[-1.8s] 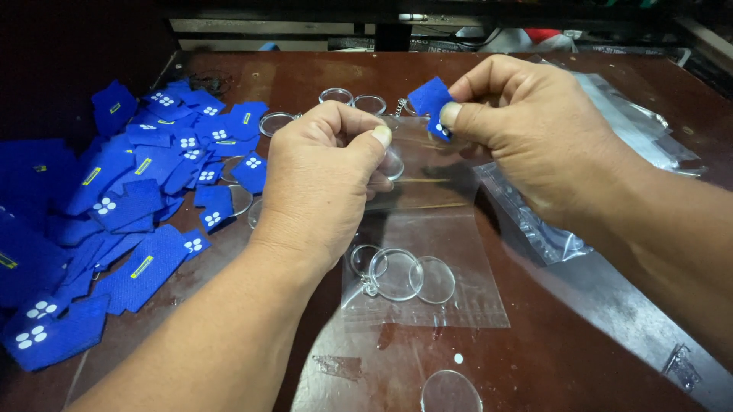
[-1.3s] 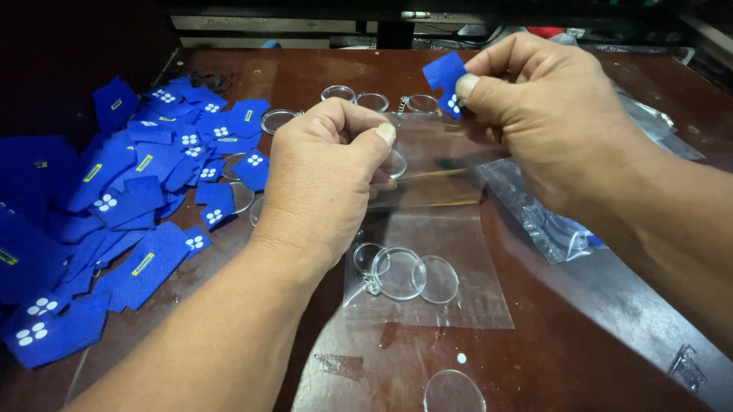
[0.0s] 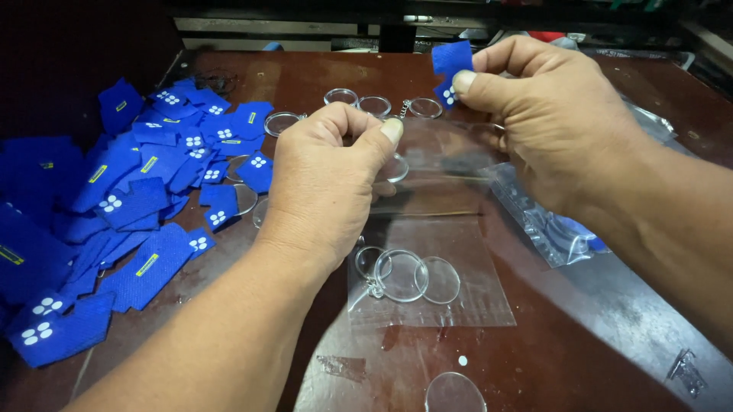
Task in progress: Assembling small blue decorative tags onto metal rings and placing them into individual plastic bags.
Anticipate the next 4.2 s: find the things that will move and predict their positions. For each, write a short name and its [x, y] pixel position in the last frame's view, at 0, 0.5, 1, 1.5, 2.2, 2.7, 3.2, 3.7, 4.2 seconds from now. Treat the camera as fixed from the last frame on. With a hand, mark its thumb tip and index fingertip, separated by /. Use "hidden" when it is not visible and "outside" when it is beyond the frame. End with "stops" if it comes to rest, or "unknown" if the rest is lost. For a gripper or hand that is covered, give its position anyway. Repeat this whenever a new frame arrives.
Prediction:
small blue fabric tag with white dots: [451, 71] [444, 85] [440, 99] [440, 103] [437, 96] [432, 101] [431, 79] [437, 68] [427, 87]
right hand: [451, 79]/[468, 77] [447, 96]/[460, 105] [441, 116]/[450, 122] [440, 115]/[449, 122] [435, 110]/[444, 121] [437, 115]/[443, 125] [440, 98]/[458, 106] [445, 88]/[457, 93] [436, 106]/[444, 119]

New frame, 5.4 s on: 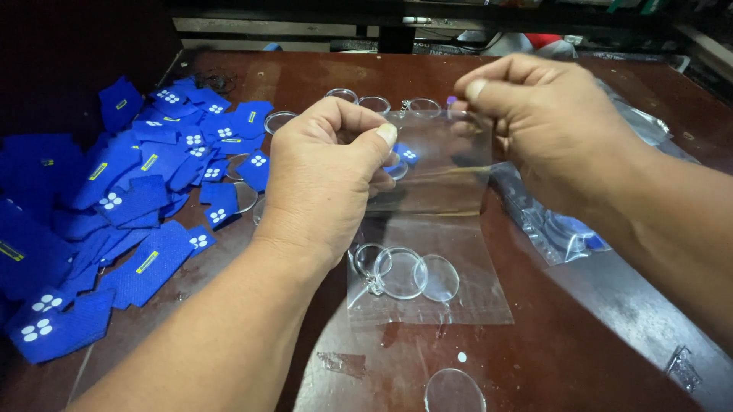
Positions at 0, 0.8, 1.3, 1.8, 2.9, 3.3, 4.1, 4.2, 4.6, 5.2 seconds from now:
small blue fabric tag with white dots: [401, 158] [407, 166] [478, 58] [447, 105] [464, 110] [464, 107] [453, 116] [452, 119] [449, 133] [458, 117]
clear plastic bag with keyring parts: [429, 217] [411, 206] [416, 209] [417, 213] [415, 219] stops
left hand: [390, 128]/[389, 135] [361, 116]/[355, 125] [369, 125]/[367, 128] [377, 125]/[377, 129] [384, 137]/[385, 138] [386, 137]/[387, 141] [390, 137]/[388, 139] stops
right hand: [462, 87]/[462, 87] [416, 161]/[425, 154] [479, 58]/[483, 31] [448, 106]/[453, 109] [471, 112]/[462, 114] [467, 105]/[471, 119] [452, 121]/[466, 126] [451, 122]/[461, 124] [447, 136]/[456, 120] [461, 117]/[458, 122]

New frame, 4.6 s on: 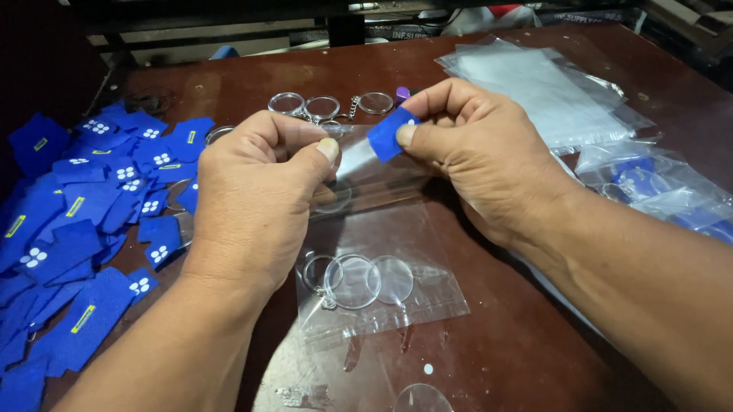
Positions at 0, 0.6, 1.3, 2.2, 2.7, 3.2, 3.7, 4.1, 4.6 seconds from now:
small blue fabric tag with white dots: [391, 134] [398, 116] [392, 119] [390, 124] [384, 124] [364, 116] [364, 116] [386, 281] [393, 277]
clear plastic bag with keyring parts: [376, 225] [377, 226] [376, 227] [372, 228] [371, 226] [367, 217] [369, 222] [359, 222] [360, 224]
left hand: [331, 147]/[331, 147] [333, 148]/[333, 148] [332, 147]/[333, 149] [330, 150]/[330, 150] [324, 147]/[321, 145] [307, 132]/[302, 134] [312, 140]/[312, 138] stops
right hand: [394, 134]/[400, 117] [405, 112]/[402, 119] [403, 113]/[401, 117] [398, 122]/[402, 120] [417, 92]/[403, 101] [457, 74]/[437, 72] [445, 125]/[433, 114] [405, 302]/[391, 267] [403, 284]/[378, 258]

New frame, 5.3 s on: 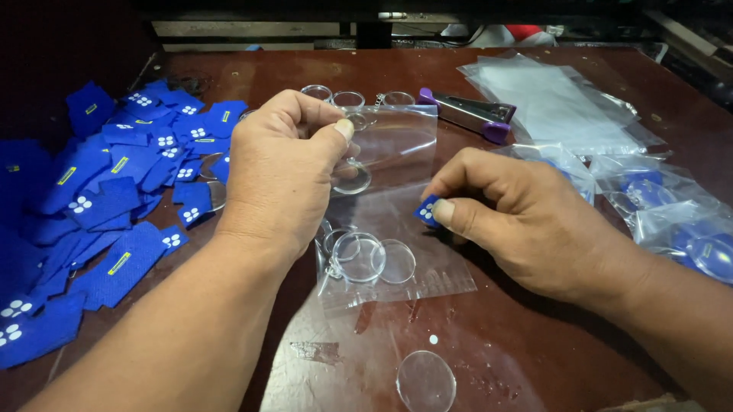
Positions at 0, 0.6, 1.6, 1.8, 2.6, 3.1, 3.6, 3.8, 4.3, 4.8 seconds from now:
small blue fabric tag with white dots: [431, 211] [436, 210] [409, 67] [401, 73] [410, 60] [406, 73] [404, 95] [407, 95] [402, 92] [419, 55]
left hand: [347, 124]/[347, 124] [347, 124]/[345, 125] [352, 122]/[351, 132] [353, 120]/[350, 133] [353, 120]/[350, 134] [354, 122]/[351, 133] [351, 120]/[347, 133] [352, 122]/[351, 129] [351, 117]/[353, 135] [355, 117]/[350, 140]
right hand: [435, 209]/[427, 213] [430, 228]/[409, 210] [411, 59]/[421, 67] [409, 64]/[414, 71] [415, 71]/[429, 70] [412, 89]/[426, 85] [407, 112]/[421, 113] [409, 113]/[421, 117] [408, 110]/[405, 108] [421, 68]/[430, 72]

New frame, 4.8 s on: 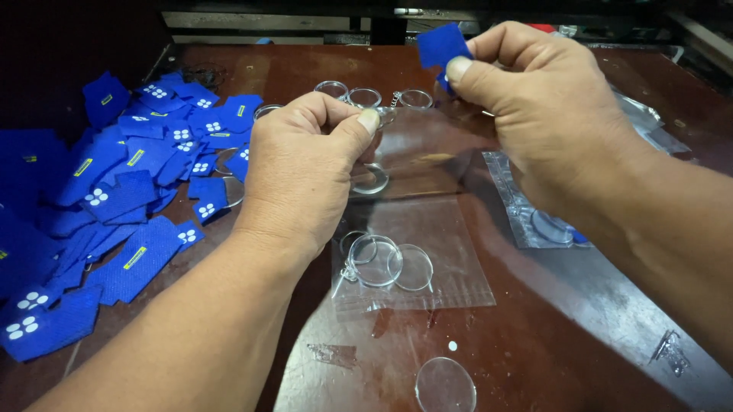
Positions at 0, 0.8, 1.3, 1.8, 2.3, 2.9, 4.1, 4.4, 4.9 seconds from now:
small blue fabric tag with white dots: [444, 53] [423, 103] [432, 109] [428, 116] [431, 137] [443, 228] [487, 108] [440, 65] [422, 83]
right hand: [446, 66]/[456, 70] [427, 116]/[436, 119] [426, 118]/[431, 117] [425, 114]/[423, 112] [431, 110]/[425, 113] [448, 278]/[426, 229] [501, 115]/[500, 121] [446, 68]/[452, 72] [432, 85]/[442, 93]

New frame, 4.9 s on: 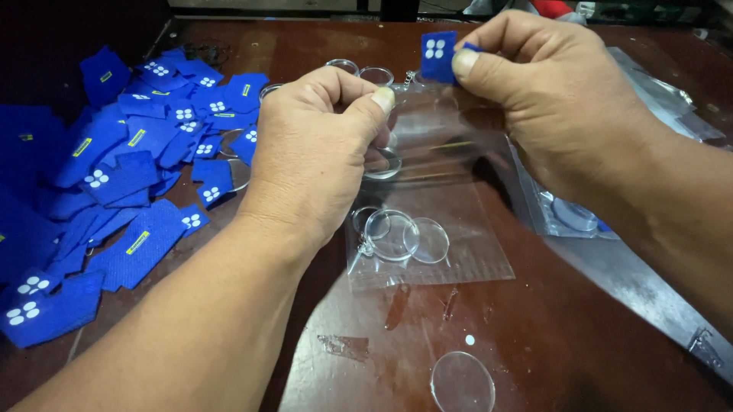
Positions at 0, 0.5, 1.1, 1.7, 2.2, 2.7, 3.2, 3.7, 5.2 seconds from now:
small blue fabric tag with white dots: [441, 56] [447, 48] [445, 39] [438, 54] [439, 53] [439, 66] [448, 48] [440, 76] [469, 94]
clear plastic bag with keyring parts: [425, 190] [426, 187] [426, 186] [427, 187] [425, 190] [425, 191] [424, 191] [424, 190] [430, 204]
left hand: [386, 96]/[385, 119] [389, 97]/[387, 117] [389, 94]/[383, 120] [388, 98]/[387, 119] [388, 102]/[385, 123] [390, 101]/[386, 118] [396, 105]/[386, 116] [390, 98]/[386, 113] [418, 134]/[412, 149]
right hand: [451, 59]/[463, 67] [451, 77]/[460, 74] [454, 57]/[463, 65] [451, 71]/[459, 88] [448, 63]/[449, 73] [444, 84]/[458, 95] [456, 61]/[463, 72] [447, 94]/[450, 103] [478, 115]/[484, 112]

